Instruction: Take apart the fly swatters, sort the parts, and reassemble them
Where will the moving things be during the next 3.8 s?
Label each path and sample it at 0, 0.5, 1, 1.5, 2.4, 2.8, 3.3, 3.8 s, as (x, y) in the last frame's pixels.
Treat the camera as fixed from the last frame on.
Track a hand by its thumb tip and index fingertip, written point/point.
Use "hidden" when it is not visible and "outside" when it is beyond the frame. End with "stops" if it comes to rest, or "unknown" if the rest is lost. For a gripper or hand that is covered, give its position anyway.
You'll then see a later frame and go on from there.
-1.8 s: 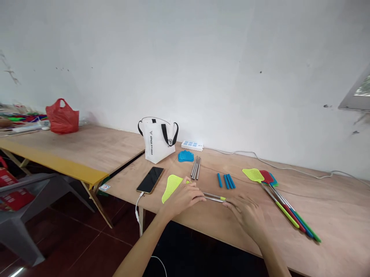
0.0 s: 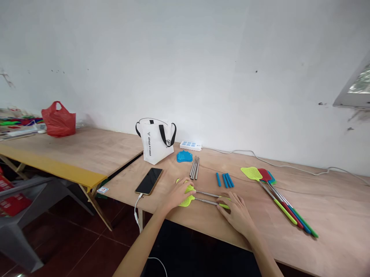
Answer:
yellow fly swatter: (203, 201) (204, 200) (204, 200) (204, 200) (204, 200) (203, 200) (207, 203) (253, 185)
yellow fly swatter: (204, 193) (204, 193) (204, 193) (204, 193) (204, 193) (204, 195) (208, 199) (255, 183)
left hand: (194, 191)/(194, 189) (180, 182)/(182, 183) (180, 183)/(183, 183) (181, 183)/(183, 182) (181, 182)/(183, 182) (181, 183)/(183, 182) (181, 180)/(183, 182) (180, 179)/(182, 182)
right hand: (219, 205)/(217, 203) (237, 200)/(235, 196) (243, 201)/(239, 197) (243, 201)/(239, 197) (238, 199)/(233, 195) (212, 206)/(206, 200) (217, 205)/(213, 206) (255, 189)/(253, 190)

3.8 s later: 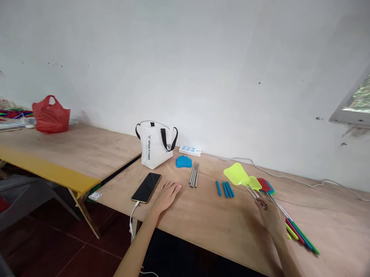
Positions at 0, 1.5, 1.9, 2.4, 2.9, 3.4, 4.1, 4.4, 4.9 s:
yellow fly swatter: (254, 197) (263, 203) stops
yellow fly swatter: (257, 195) (268, 203) stops
stack of blue swatter heads: (184, 162) (184, 162) (184, 162) (184, 162) (179, 165) (177, 173) (173, 189) stops
pair of metal rods: (195, 175) (195, 175) (195, 175) (195, 175) (195, 175) (195, 175) (195, 175) (205, 179) (211, 179)
left hand: (180, 187)/(181, 190) (181, 192)/(182, 190) (185, 183)/(185, 176) (187, 170)/(187, 162) (187, 171)/(184, 163) (186, 175)/(183, 172) (183, 192)/(180, 183) (183, 193)/(178, 186) (183, 192)/(183, 183)
right hand: (256, 201)/(254, 201) (251, 199)/(248, 190) (229, 202)/(225, 193) (226, 202)/(222, 193) (228, 201)/(225, 195) (228, 201)/(225, 195) (222, 199)/(216, 194) (199, 178)/(197, 174) (197, 177)/(194, 172)

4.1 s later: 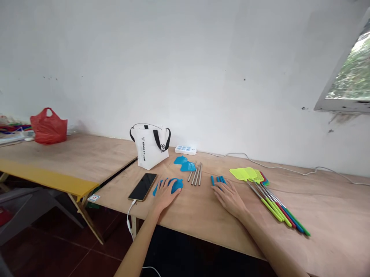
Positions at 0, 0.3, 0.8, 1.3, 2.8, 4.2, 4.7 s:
stack of blue swatter heads: (168, 186) (167, 188) (167, 187) (167, 188) (168, 189) (170, 198) (167, 198)
pair of metal rods: (198, 175) (198, 174) (205, 174) (209, 177) (203, 175) (205, 200) (202, 201)
left hand: (179, 189)/(176, 181) (178, 189)/(174, 184) (179, 189)/(179, 181) (180, 189)/(179, 182) (180, 189)/(180, 182) (174, 206)/(178, 189) (169, 208)/(174, 187)
right hand: (216, 193)/(210, 188) (193, 174)/(192, 171) (192, 174)/(190, 170) (187, 180)/(193, 177) (202, 177)/(203, 177) (222, 207)/(213, 201) (217, 207)/(211, 205)

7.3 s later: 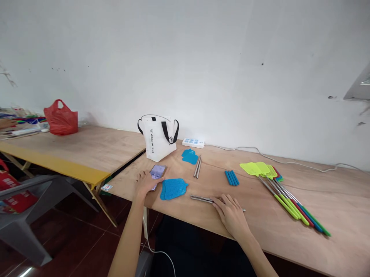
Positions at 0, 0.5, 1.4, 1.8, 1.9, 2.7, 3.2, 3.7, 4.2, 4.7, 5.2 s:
pair of metal rods: (216, 202) (216, 202) (216, 202) (214, 197) (213, 197) (212, 199) (211, 195) stops
blue handle grip: (228, 178) (228, 178) (228, 178) (228, 178) (228, 178) (231, 183) (239, 191) (241, 193) (259, 205) stops
blue handle grip: (231, 178) (231, 178) (231, 178) (231, 178) (231, 178) (234, 183) (244, 193) (246, 195) (267, 209) stops
pair of blue handle grips: (235, 178) (235, 178) (235, 178) (235, 178) (235, 178) (235, 178) (235, 178) (235, 178) (235, 178) (236, 180) (209, 169)
left hand: (162, 178)/(149, 172) (161, 177)/(150, 173) (161, 177)/(148, 172) (165, 170)/(154, 162) (173, 168)/(169, 161) (216, 201)/(223, 202) (214, 197)/(219, 198) (210, 198)/(216, 199) stops
right hand: (216, 203)/(211, 199) (216, 203)/(211, 199) (216, 202)/(211, 197) (212, 196)/(209, 193) (214, 192)/(211, 190) (237, 187)/(234, 187) (248, 199)/(241, 190) (249, 199)/(244, 192) (270, 211)/(262, 204) (242, 189)/(238, 181) (208, 169)/(211, 168)

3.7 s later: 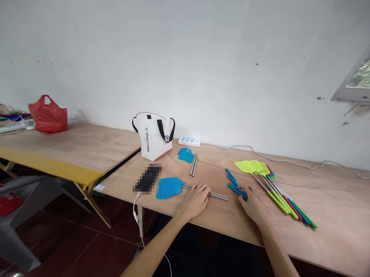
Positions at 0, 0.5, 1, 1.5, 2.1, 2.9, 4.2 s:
blue handle grip: (235, 190) (252, 202) (252, 201) (253, 201) (250, 198) (234, 195) (234, 194)
blue handle grip: (240, 192) (260, 205) (260, 204) (260, 203) (255, 200) (240, 197) (235, 190)
pair of blue handle grips: (232, 178) (232, 178) (231, 178) (205, 168) stops
right hand: (243, 196)/(238, 189) (262, 207)/(255, 200) (237, 186)/(232, 179) (204, 168)/(207, 166) (246, 196)/(247, 195) (233, 196)/(233, 195) (238, 194)/(235, 196)

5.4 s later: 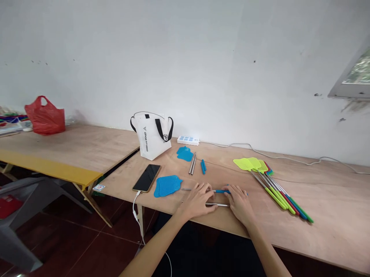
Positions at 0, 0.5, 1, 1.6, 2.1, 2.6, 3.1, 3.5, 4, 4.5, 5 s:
pair of metal rods: (205, 196) (205, 193) (204, 191) (204, 190) (204, 192) (203, 192) (204, 193) (206, 194) (209, 189) stops
blue handle grip: (221, 192) (224, 193) (224, 193) (225, 193) (225, 193) (222, 194) (225, 196) (225, 196) (228, 194) (228, 193) (233, 200)
blue handle grip: hidden (237, 188) (246, 190) (237, 190) (234, 192) (226, 192) (225, 193) (225, 193) (229, 191) stops
left hand: (217, 206)/(213, 200) (214, 196)/(212, 196) (211, 191)/(211, 193) (211, 191)/(211, 193) (212, 193)/(212, 193) (212, 195)/(211, 196) (214, 197)/(214, 197) (201, 193)/(200, 191) (202, 188)/(202, 188) (184, 182)/(187, 176) (175, 187)/(174, 176)
right hand: (227, 192)/(222, 193) (240, 189)/(241, 190) (250, 190)/(248, 188) (241, 191)/(240, 192) (239, 192)/(237, 192) (230, 195)/(226, 196) (229, 196)/(228, 197) (230, 197)/(226, 195) (233, 195)/(229, 193) (233, 196)/(230, 194) (214, 200)/(210, 195)

